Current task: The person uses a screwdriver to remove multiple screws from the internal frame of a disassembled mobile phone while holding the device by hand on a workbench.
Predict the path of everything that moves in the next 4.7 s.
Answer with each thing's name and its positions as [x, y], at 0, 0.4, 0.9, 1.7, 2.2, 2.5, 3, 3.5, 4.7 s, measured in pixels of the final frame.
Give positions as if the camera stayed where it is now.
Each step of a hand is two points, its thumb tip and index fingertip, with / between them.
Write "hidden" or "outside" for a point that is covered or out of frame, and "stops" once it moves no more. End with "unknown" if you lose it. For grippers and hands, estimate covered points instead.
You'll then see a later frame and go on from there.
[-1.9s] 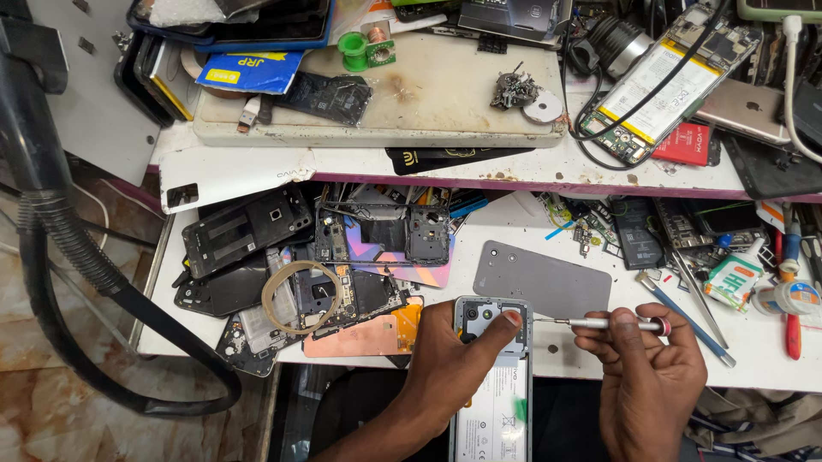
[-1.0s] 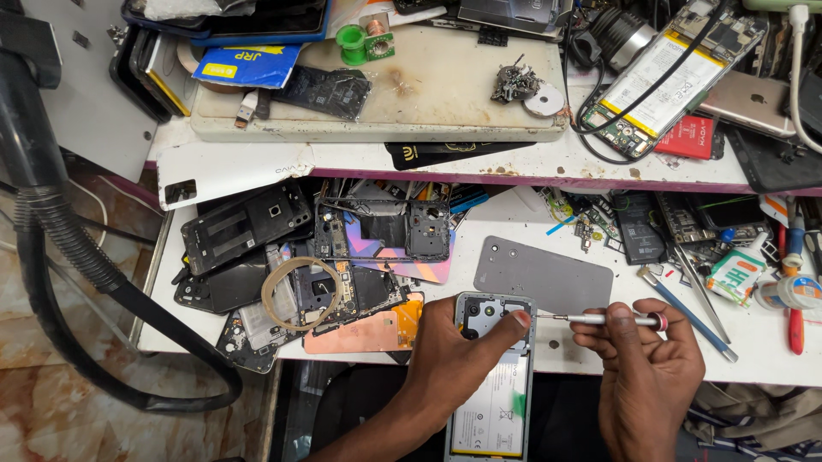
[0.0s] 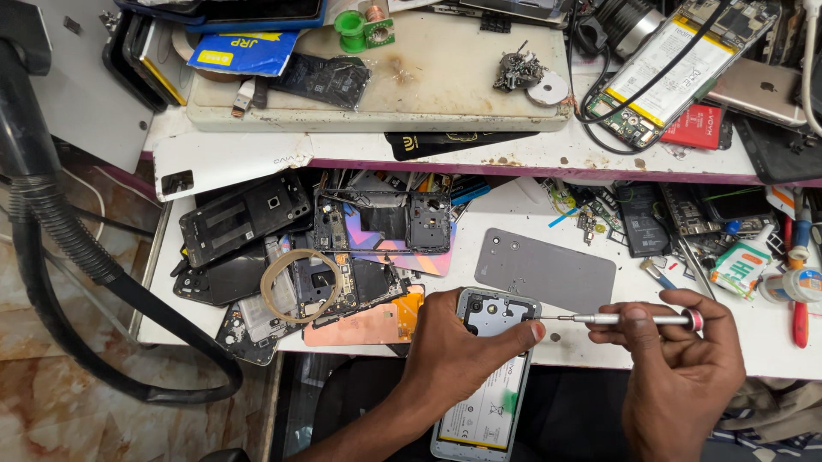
silver precision screwdriver with red cap: [619, 318] [622, 320] [621, 321] [620, 320] [615, 317] [613, 318] [614, 320] [618, 321] [610, 342]
right hand: [638, 306]/[665, 293] [644, 305]/[665, 289] [644, 309]/[666, 288] [641, 309]/[661, 290] [634, 307]/[657, 290] [633, 307]/[653, 290] [633, 307]/[655, 290] [630, 312]/[663, 298] [613, 323]/[664, 327]

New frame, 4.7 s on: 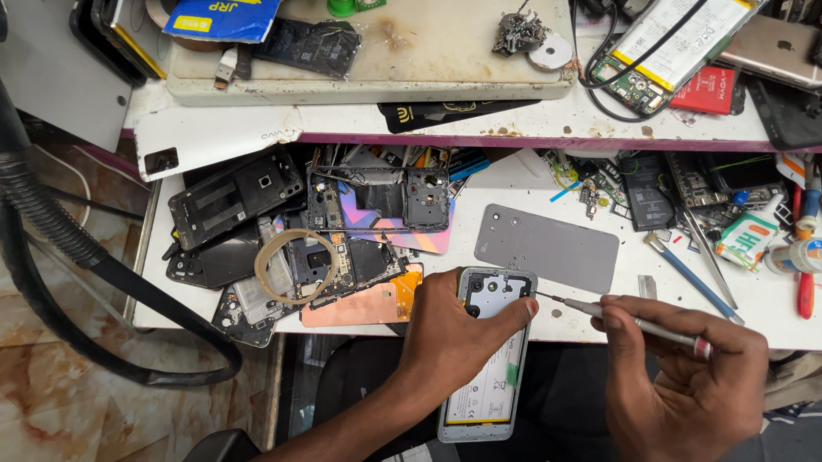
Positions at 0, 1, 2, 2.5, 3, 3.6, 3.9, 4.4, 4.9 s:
opened smartphone with exposed battery: [487, 354] [488, 353] [474, 333] [487, 349] [488, 348] [490, 345] [511, 353] [518, 353] [504, 358]
silver precision screwdriver with red cap: [620, 320] [612, 329] [587, 263] [606, 295] [606, 285] [612, 291] [638, 303] [642, 301] [617, 291]
left hand: [531, 305]/[520, 295] [533, 301]/[520, 289] [501, 278]/[501, 243] [443, 245]/[526, 257] [450, 233]/[533, 251] [458, 232]/[540, 252] [489, 233]/[564, 260] [496, 240]/[566, 266] [480, 243]/[550, 267]
right hand: [625, 301]/[680, 304] [580, 310]/[618, 317] [571, 277]/[590, 260] [599, 294]/[619, 291] [602, 299]/[622, 280] [615, 307]/[647, 299] [634, 312]/[643, 298] [623, 315]/[647, 298] [605, 315]/[636, 290]

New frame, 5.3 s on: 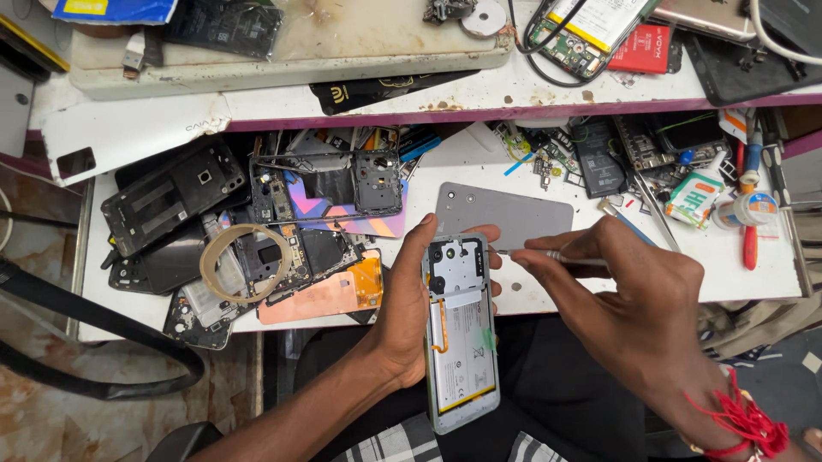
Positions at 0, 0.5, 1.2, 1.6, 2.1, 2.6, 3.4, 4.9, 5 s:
opened smartphone with exposed battery: [461, 330] [445, 328] [421, 322] [427, 326] [427, 323] [453, 342] [461, 352] stops
silver precision screwdriver with red cap: [561, 258] [537, 252] [537, 225] [535, 224] [565, 210] [544, 233] [526, 234] [543, 230] [542, 230]
left hand: [425, 220]/[497, 233] [406, 220]/[479, 232] [375, 215]/[446, 243] [382, 217]/[455, 246] [380, 214]/[455, 244] [399, 224]/[493, 245] [417, 230]/[508, 266] [437, 249]/[482, 260] [439, 249]/[486, 258]
right hand: [531, 260]/[569, 258] [508, 262]/[538, 255] [525, 231]/[543, 222] [521, 228]/[537, 219] [558, 205]/[582, 199] [547, 225]/[558, 217] [531, 227]/[538, 219] [545, 222]/[559, 209] [543, 222]/[556, 208]

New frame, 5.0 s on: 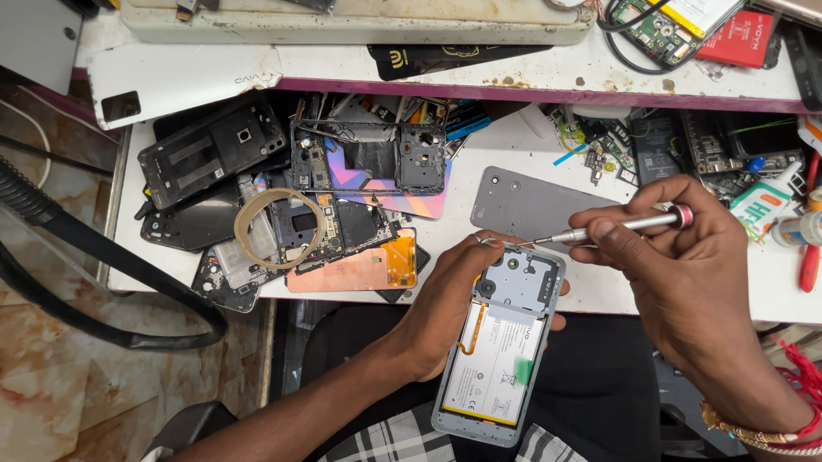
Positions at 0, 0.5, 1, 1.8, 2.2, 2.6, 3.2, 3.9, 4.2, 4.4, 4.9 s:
opened smartphone with exposed battery: [500, 345] [499, 346] [500, 345] [500, 347] [500, 347] [499, 347] [495, 343] [486, 338] stops
silver precision screwdriver with red cap: [606, 230] [600, 232] [598, 229] [595, 231] [598, 230] [596, 233] [601, 256] [580, 282] [592, 260] [588, 261] [585, 271]
left hand: [490, 239]/[539, 253] [492, 233]/[540, 250] [497, 253]/[546, 256] [499, 256]/[549, 258] [497, 259]/[547, 262] [496, 261]/[546, 264] [526, 286]/[533, 264] [523, 294]/[522, 265] stops
right hand: [610, 222]/[627, 207] [601, 223]/[619, 213] [597, 223]/[618, 210] [595, 222]/[610, 212] [600, 221]/[620, 211] [595, 226]/[615, 214] [580, 259]/[619, 239] [551, 288]/[595, 264] [574, 256]/[607, 243] [566, 261]/[585, 243] [564, 284]/[574, 263]

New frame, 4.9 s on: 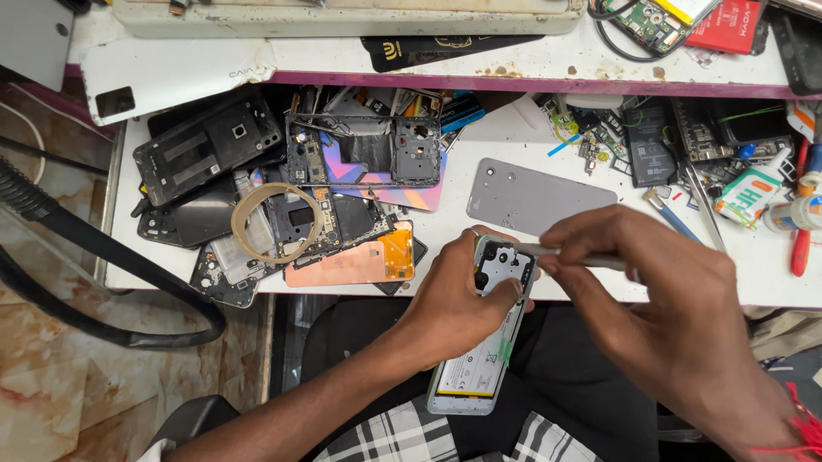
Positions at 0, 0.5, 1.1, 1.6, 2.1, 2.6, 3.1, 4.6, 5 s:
opened smartphone with exposed battery: [483, 326] [484, 332] [482, 330] [478, 327] [479, 325] [478, 327] [462, 317] [478, 318] [482, 321]
silver precision screwdriver with red cap: [581, 258] [571, 246] [571, 248] [574, 244] [580, 244] [577, 247] [615, 205] [606, 218] [598, 222]
left hand: [515, 283]/[514, 253] [519, 292]/[521, 259] [516, 290]/[517, 260] [511, 285]/[512, 256] [515, 282]/[514, 251] [515, 286]/[516, 250] [490, 272]/[492, 250] [509, 271]/[510, 242] [514, 276]/[513, 247]
right hand: [560, 271]/[569, 250] [547, 283]/[600, 232] [543, 261]/[575, 245] [534, 244]/[582, 237] [541, 241]/[588, 232] [536, 251]/[578, 234] [592, 198]/[628, 186] [604, 210]/[632, 200] [590, 217]/[623, 203]

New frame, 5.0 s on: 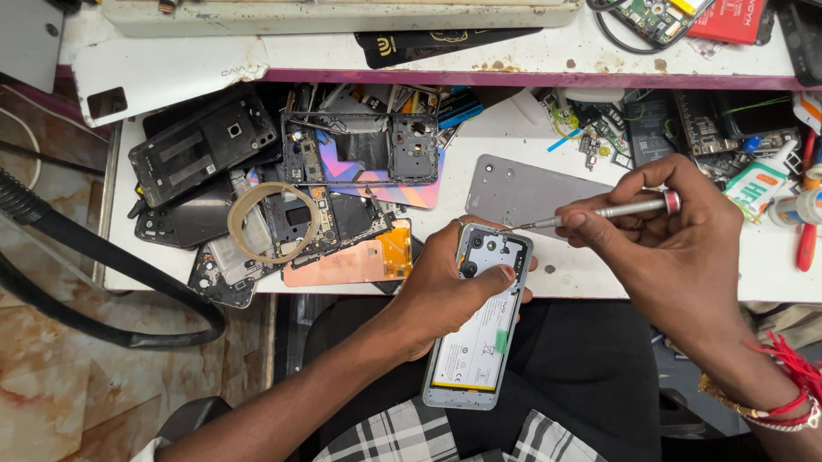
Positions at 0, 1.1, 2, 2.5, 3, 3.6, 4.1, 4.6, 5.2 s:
silver precision screwdriver with red cap: [593, 216] [578, 234] [581, 240] [573, 230] [582, 226] [583, 251] [584, 244] [595, 246] [597, 239]
right hand: [585, 211]/[618, 196] [556, 246]/[593, 226] [550, 243]/[581, 227] [553, 260]/[569, 225] [560, 226]/[590, 215] [584, 272]/[583, 272] [569, 272]/[587, 240] [570, 257]/[590, 250] [566, 236]/[613, 226]

